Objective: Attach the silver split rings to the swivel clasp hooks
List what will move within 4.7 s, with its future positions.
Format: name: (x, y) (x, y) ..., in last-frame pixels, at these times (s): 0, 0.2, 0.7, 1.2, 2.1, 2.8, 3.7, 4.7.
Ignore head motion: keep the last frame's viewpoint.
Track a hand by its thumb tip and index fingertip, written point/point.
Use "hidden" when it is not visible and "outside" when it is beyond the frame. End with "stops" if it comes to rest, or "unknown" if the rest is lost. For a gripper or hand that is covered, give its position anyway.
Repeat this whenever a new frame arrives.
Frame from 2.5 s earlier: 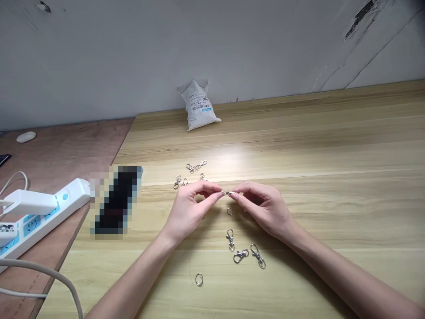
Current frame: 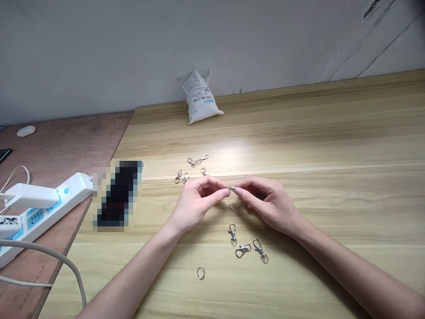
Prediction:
silver swivel clasp hook: (228, 189) (228, 189) (229, 194) (230, 195) (231, 197) (231, 199) (233, 197) hidden
silver split ring: (232, 189) (232, 190) (232, 194) (233, 194) (235, 196) (235, 198) (236, 195) hidden
left hand: (232, 193)/(228, 191) (230, 192)/(226, 192) (231, 194)/(229, 199) (231, 196)/(227, 200) (230, 197)/(233, 201) (235, 201)/(237, 201) (236, 202)/(238, 203) (236, 205)/(238, 205)
right hand: (237, 191)/(234, 196) (235, 195)/(234, 202) (234, 203)/(236, 210) (235, 204)/(239, 212) (235, 203)/(247, 212) (238, 205)/(245, 212) (239, 206)/(241, 214) (240, 209)/(246, 217)

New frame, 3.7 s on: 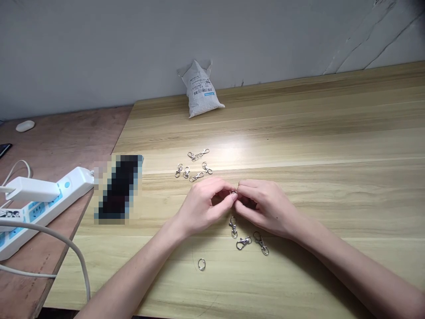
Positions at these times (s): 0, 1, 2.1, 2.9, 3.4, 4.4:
right hand: (240, 199)/(242, 207) (240, 203)/(247, 211) (240, 202)/(242, 209) (236, 195)/(243, 196) (237, 194)/(241, 196) (240, 197)/(242, 199)

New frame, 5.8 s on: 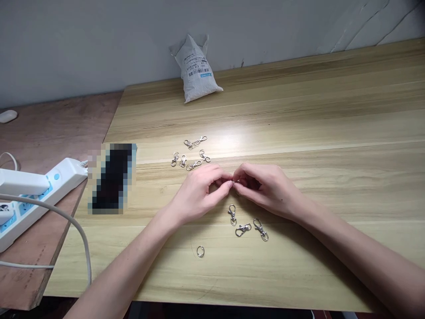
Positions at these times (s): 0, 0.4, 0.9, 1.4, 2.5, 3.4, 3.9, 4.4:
silver swivel clasp hook: (232, 182) (232, 182) (231, 181) (230, 180) (230, 175) (229, 177) (226, 171) (230, 175)
silver split ring: (234, 182) (236, 182) (234, 181) (232, 180) (233, 174) (231, 174) (228, 169) (232, 173)
left hand: (232, 184)/(235, 184) (233, 186)/(235, 185) (230, 182)/(232, 184) (228, 182)/(230, 184) (223, 178)/(225, 180) (224, 174)/(227, 178) (221, 171)/(225, 172) (225, 173)/(229, 175)
right hand: (238, 184)/(239, 187) (238, 185)/(240, 186) (237, 182)/(238, 184) (235, 183)/(237, 184) (236, 177)/(233, 171) (231, 182)/(235, 191) (231, 179)/(234, 192) (229, 183)/(236, 194)

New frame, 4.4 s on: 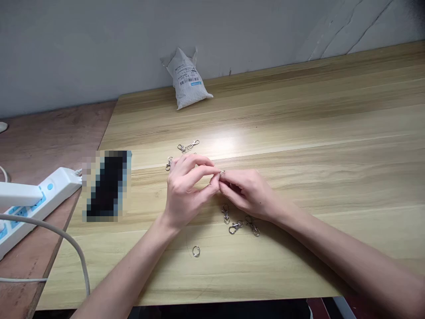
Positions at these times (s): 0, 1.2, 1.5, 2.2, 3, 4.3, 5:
left hand: (216, 173)/(220, 174) (221, 178)/(222, 181) (222, 177)/(221, 185) (220, 177)/(220, 181) (222, 178)/(220, 181) (221, 181)/(220, 183) (221, 181)/(221, 184)
right hand: (221, 183)/(228, 193) (227, 185)/(232, 190) (228, 187)/(233, 191) (228, 188)/(228, 191) (228, 183)/(237, 190) (227, 187)/(232, 192) (227, 188)/(232, 192)

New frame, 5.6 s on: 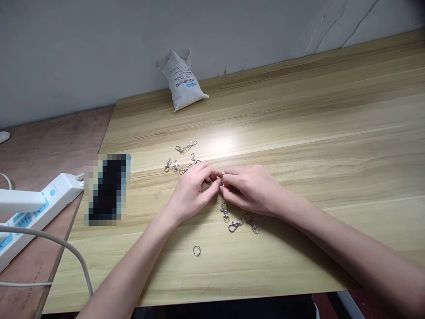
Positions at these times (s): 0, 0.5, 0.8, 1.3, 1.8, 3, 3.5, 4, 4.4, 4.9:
silver swivel clasp hook: (220, 180) (220, 181) (219, 179) (220, 174) (220, 172) (215, 167) (219, 173) stops
silver split ring: (222, 175) (222, 176) (221, 180) (223, 174) (223, 171) (220, 163) (221, 171) stops
left hand: (218, 181)/(222, 180) (217, 181)/(222, 180) (218, 177)/(222, 169) (219, 178)/(220, 178) (219, 178)/(223, 174) (215, 172)/(216, 164) (221, 179)/(221, 172) (220, 179)/(219, 177) stops
right hand: (225, 187)/(227, 190) (226, 187)/(227, 191) (225, 183)/(231, 190) (228, 174)/(233, 181) (227, 174)/(232, 180) (221, 174)/(225, 170) (224, 174)/(219, 179) stops

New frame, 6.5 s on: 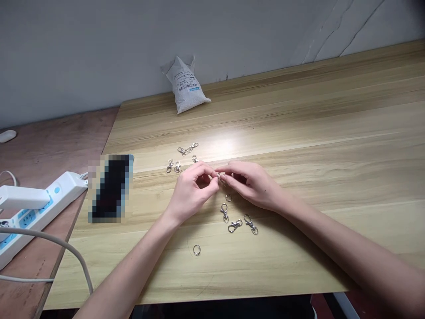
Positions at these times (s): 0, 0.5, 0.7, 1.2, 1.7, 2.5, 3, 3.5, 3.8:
right hand: (224, 178)/(214, 177) (224, 183)/(224, 186) (226, 183)/(226, 186) (228, 181)/(224, 182) (225, 186)/(225, 190) (227, 177)/(220, 176) (223, 182)/(222, 186) (225, 181)/(229, 187) (225, 181)/(227, 185)

